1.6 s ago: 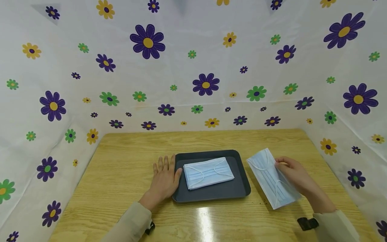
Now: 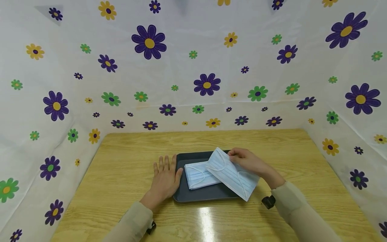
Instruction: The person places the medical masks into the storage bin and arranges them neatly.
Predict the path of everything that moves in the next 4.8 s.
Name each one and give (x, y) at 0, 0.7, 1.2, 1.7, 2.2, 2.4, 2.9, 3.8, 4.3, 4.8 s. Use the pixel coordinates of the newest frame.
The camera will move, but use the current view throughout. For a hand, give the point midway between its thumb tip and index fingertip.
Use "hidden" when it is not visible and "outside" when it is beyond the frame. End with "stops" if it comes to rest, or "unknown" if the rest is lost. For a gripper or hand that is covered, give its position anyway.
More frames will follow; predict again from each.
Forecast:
light blue medical mask: (233, 174) (223, 177) (217, 179) (216, 175) (212, 175) (212, 174) (209, 173) (210, 174) (210, 173) hidden
right hand: (228, 157) (217, 161) (209, 162) (215, 159) (211, 159) (210, 158) (208, 157) (208, 156) (219, 160) unknown

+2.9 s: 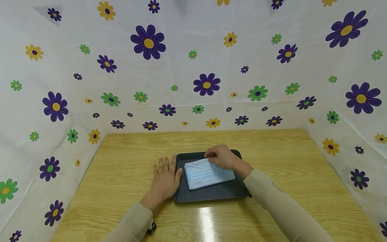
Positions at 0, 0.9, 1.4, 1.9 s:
right hand: (208, 157) (208, 156) (219, 160) unknown

